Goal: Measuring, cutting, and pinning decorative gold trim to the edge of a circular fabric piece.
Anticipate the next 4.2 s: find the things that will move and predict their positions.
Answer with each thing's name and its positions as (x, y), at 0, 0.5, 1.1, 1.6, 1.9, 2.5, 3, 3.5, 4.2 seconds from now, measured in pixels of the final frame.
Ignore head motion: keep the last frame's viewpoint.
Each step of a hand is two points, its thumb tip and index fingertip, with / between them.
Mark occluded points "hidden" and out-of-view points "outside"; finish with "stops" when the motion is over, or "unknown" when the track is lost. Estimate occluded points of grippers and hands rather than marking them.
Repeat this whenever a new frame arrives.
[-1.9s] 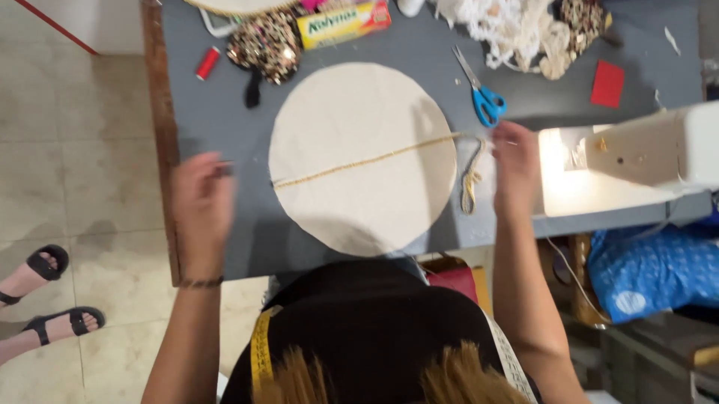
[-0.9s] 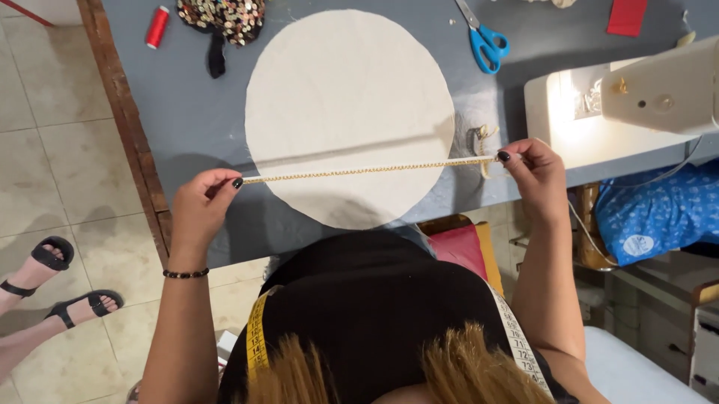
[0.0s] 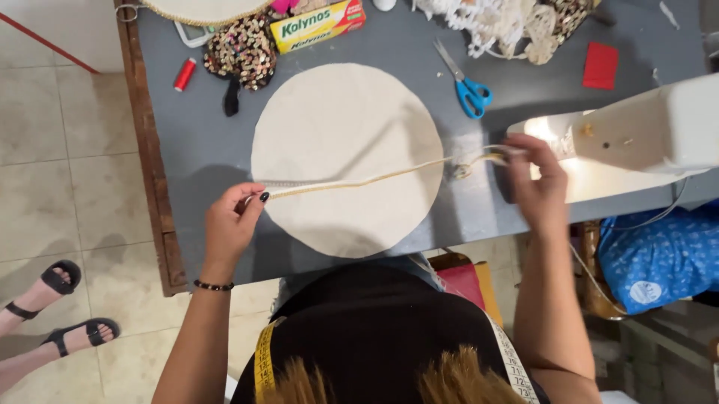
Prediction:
gold and white trim ribbon: (388, 175) (384, 181) (367, 182) (444, 124) (423, 111) stops
cream fabric circle: (347, 159) (347, 159) (347, 159) (347, 159) (347, 159) (353, 188) (358, 199) (345, 180) (355, 191)
left hand: (258, 199)/(262, 191) (270, 199)/(258, 186) (252, 196)/(250, 191) (348, 130)/(346, 126) (410, 222)/(415, 201) (314, 267)/(324, 248) (290, 117)/(293, 113) (291, 91)/(288, 94) (420, 137)/(409, 104)
right hand: (510, 159)/(515, 144) (449, 192)/(445, 169) (458, 227)/(453, 215) (491, 146)/(483, 140) (437, 212)/(429, 193) (425, 217)/(415, 217) (456, 152)/(469, 141) (402, 204)/(398, 190) (406, 202)/(401, 188)

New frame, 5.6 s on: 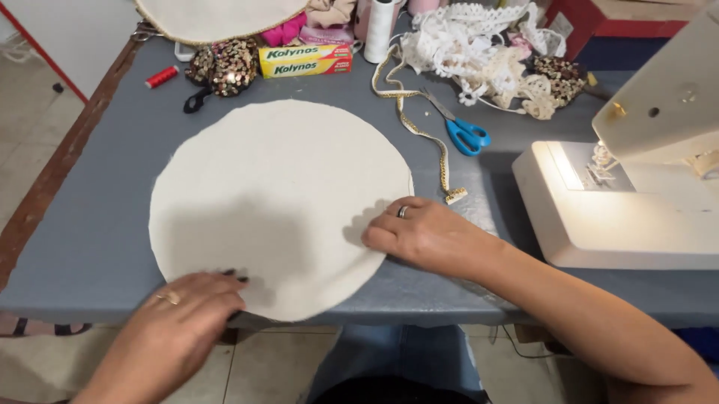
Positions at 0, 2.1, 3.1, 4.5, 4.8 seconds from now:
gold and white trim ribbon: (401, 98) hidden (389, 248) (207, 192) (250, 209)
cream fabric circle: (281, 209) (316, 207) (340, 155) stops
left hand: (220, 314)/(244, 301) outside/(329, 18) (317, 255)/(324, 286) (293, 229)/(325, 190) (392, 239)/(388, 248)

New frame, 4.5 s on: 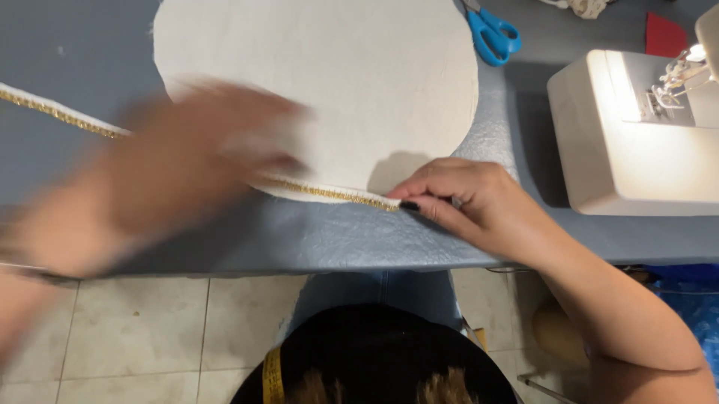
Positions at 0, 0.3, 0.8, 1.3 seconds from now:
gold and white trim ribbon: (95, 126) (179, 151) (179, 156) (215, 170)
left hand: (251, 176)/(294, 119) (384, 188)/(378, 198) (376, 228)/(372, 208) (357, 211)/(386, 193)
right hand: (414, 205)/(390, 197) (426, 190)/(412, 177) (421, 179)/(413, 175) (423, 175)/(410, 169)

